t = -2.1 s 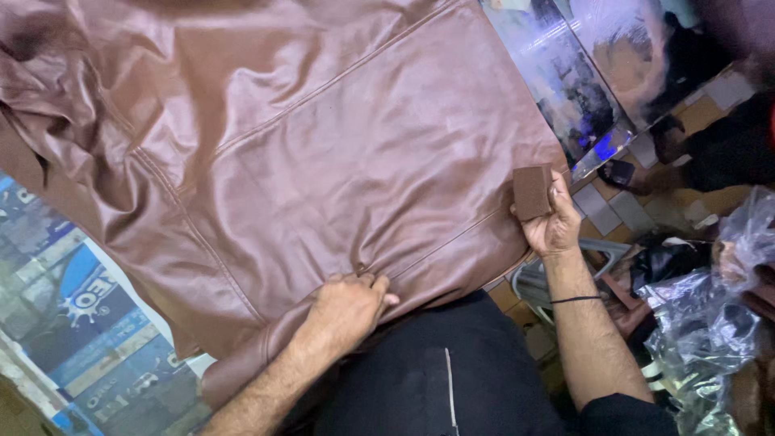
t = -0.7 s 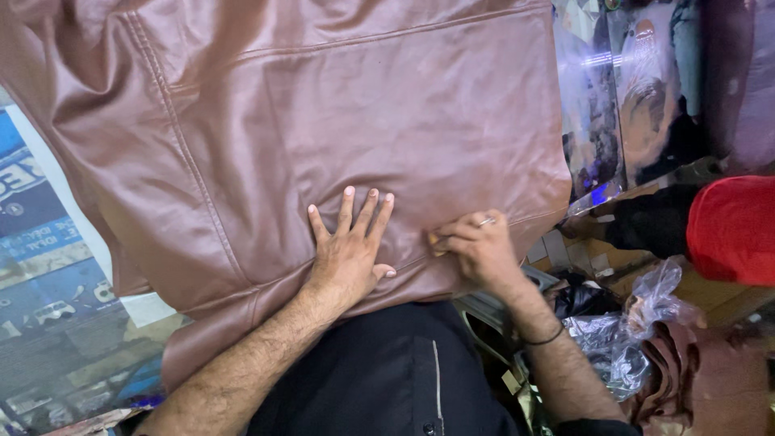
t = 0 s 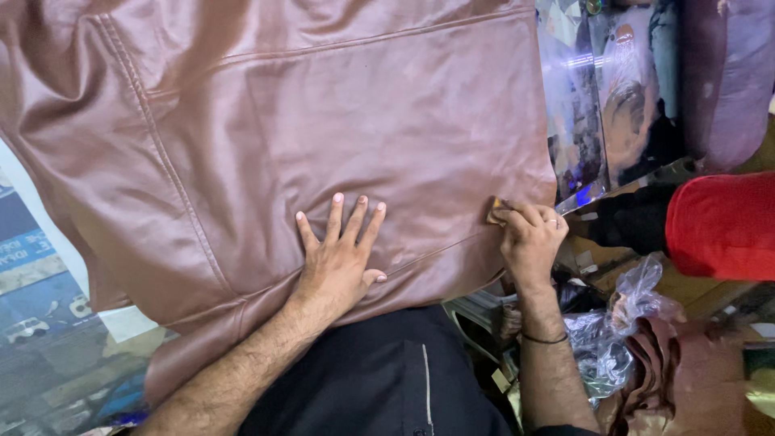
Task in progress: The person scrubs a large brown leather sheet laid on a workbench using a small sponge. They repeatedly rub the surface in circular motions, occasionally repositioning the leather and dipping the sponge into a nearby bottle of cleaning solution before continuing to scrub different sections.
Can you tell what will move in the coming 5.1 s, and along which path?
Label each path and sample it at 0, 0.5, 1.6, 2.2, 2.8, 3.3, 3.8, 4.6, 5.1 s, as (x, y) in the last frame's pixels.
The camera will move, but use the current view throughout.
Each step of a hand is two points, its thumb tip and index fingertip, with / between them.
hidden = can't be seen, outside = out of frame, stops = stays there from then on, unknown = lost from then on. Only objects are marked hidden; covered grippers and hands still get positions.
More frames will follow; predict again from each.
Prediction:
small brown sponge: (498, 211) (438, 217) (470, 199) (448, 189) (696, 84) (708, 91) (640, 155) (607, 152) (450, 203)
large brown leather jacket: (285, 127) (285, 127) (285, 127) (285, 127) (285, 127) (285, 127) (285, 127) (322, 102) (345, 112)
left hand: (384, 281)/(382, 207) (386, 267)/(383, 208) (388, 266)/(384, 219) (388, 262)/(383, 218) (360, 249)/(343, 212) (343, 256)/(331, 225) (337, 241)/(321, 207) (402, 201)/(413, 171) (406, 235)/(403, 160)
right hand: (500, 217)/(489, 214) (471, 215)/(464, 213) (490, 211)/(479, 204) (466, 204)/(454, 196) (690, 101)/(706, 83) (710, 102)/(711, 89) (655, 162)/(651, 149) (598, 163)/(626, 144) (487, 202)/(472, 190)

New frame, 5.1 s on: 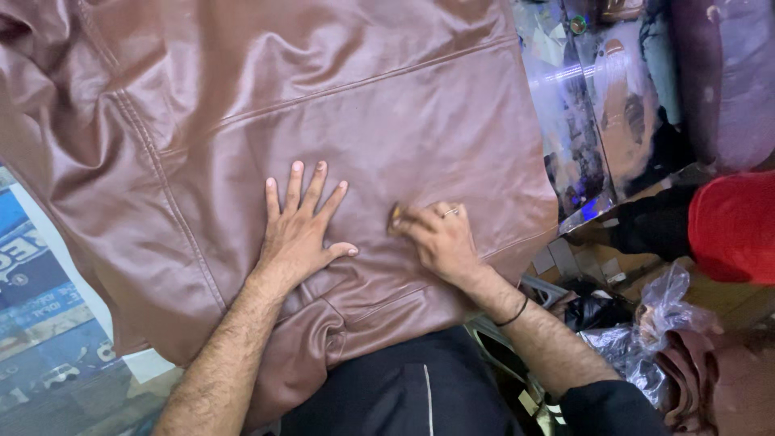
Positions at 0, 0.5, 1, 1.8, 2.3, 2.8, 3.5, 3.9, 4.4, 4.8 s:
small brown sponge: (397, 219) (454, 199) (430, 185) (430, 164) (396, 222) (447, 137) (412, 176) (414, 192) (423, 232) (457, 253)
right hand: (434, 214)/(417, 205) (464, 212)/(445, 208) (443, 197)/(429, 188) (451, 175)/(440, 163) (423, 231)/(403, 230) (458, 150)/(449, 144) (431, 190)/(419, 178) (422, 206)/(412, 198) (437, 249)/(424, 238) (465, 265)/(455, 260)

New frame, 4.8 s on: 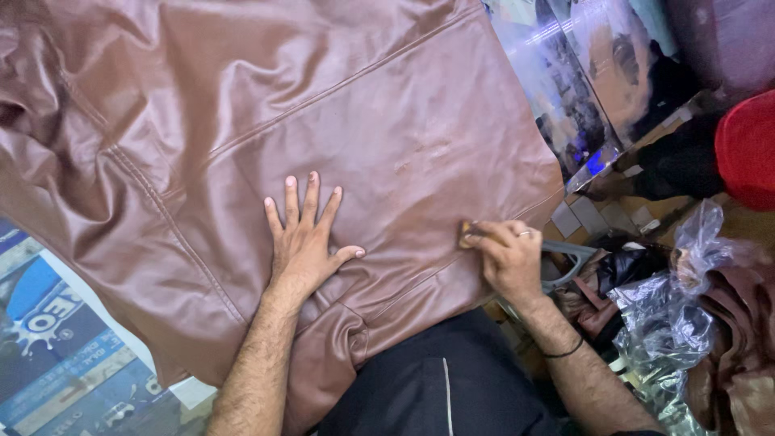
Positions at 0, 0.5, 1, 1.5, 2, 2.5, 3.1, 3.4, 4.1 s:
small brown sponge: (467, 234) (466, 188) (447, 199) (412, 163) (460, 111) (460, 117) (443, 60) (518, 27) (634, 68)
left hand: (364, 256)/(337, 189) (360, 252)/(333, 188) (361, 253)/(334, 188) (361, 252)/(334, 186) (360, 257)/(332, 189) (362, 255)/(333, 187) (367, 239)/(338, 193) (353, 239)/(331, 202) (356, 239)/(335, 199)
right hand: (478, 243)/(467, 241) (473, 202)/(465, 195) (460, 213)/(451, 204) (428, 184)/(417, 171) (467, 130)/(459, 116) (471, 132)/(458, 126) (456, 70)/(446, 59) (525, 44)/(528, 21) (634, 75)/(630, 64)

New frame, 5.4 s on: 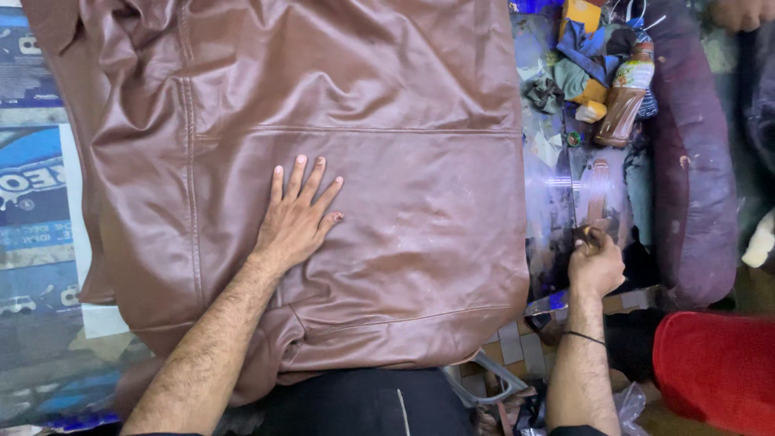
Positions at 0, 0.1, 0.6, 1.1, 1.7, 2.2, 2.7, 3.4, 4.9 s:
small brown sponge: (589, 236) (575, 224) (425, 180) (377, 191) (450, 162) (406, 152) (437, 126) (397, 175) (384, 189)
right hand: (583, 241)/(596, 230) (568, 228)/(586, 218) (425, 199)/(418, 185) (405, 195)/(392, 186) (458, 174)/(458, 159) (419, 169)/(415, 157) (449, 140)/(435, 133) (412, 186)/(403, 179) (397, 203)/(386, 194)

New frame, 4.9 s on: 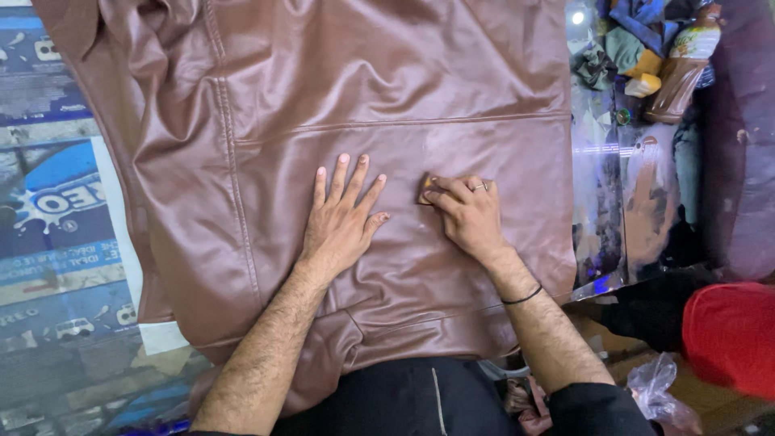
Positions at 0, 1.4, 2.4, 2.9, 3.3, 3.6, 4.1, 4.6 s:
small brown sponge: (429, 189) (473, 174) (527, 131) (493, 198) (490, 217) (503, 218) (489, 266) (444, 286)
left hand: (388, 217)/(382, 177) (400, 276)/(389, 206) (402, 277)/(391, 210) (400, 279)/(384, 218) (405, 281)/(376, 223) (404, 288)/(373, 221) (420, 316)/(396, 267) (422, 328)/(397, 263)
right hand: (442, 203)/(431, 194) (481, 189)/(469, 184) (534, 148)/(524, 135) (522, 199)/(512, 194) (513, 223)/(499, 217) (516, 234)/(503, 229) (514, 271)/(499, 264) (467, 297)/(448, 293)

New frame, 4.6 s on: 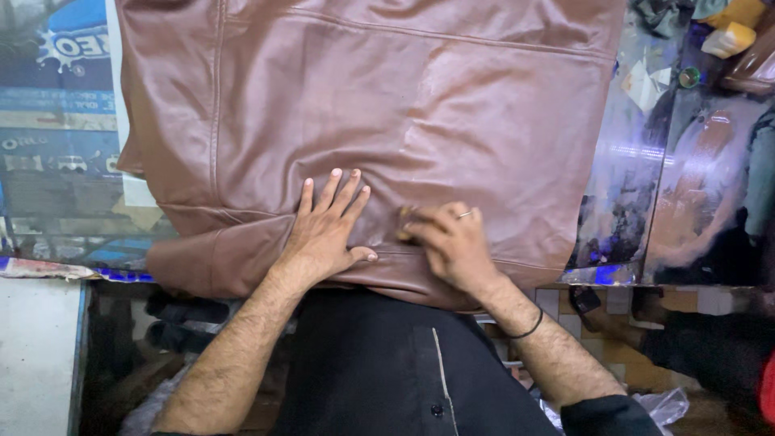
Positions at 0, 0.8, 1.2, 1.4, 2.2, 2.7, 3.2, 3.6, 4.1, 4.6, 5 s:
small brown sponge: (407, 224) (477, 234) (450, 191) (457, 171) (501, 140) (431, 205) (527, 206) (498, 159) (441, 150) (526, 58) (541, 40)
left hand: (372, 260)/(364, 187) (382, 254)/(380, 186) (380, 267)/(369, 183) (380, 270)/(370, 186) (378, 274)/(369, 189) (381, 274)/(374, 184) (381, 254)/(384, 176) (391, 200)/(402, 121) (389, 201)/(399, 117) (388, 198)/(395, 115) (386, 198)/(392, 114)
right hand: (428, 241)/(408, 231) (495, 255)/(480, 240) (478, 213)/(454, 203) (473, 195)/(450, 185) (508, 155)/(500, 141) (446, 216)/(433, 203) (520, 224)/(525, 208) (490, 182)/(498, 161) (466, 162)/(461, 146) (512, 86)/(511, 68) (515, 69)/(516, 45)

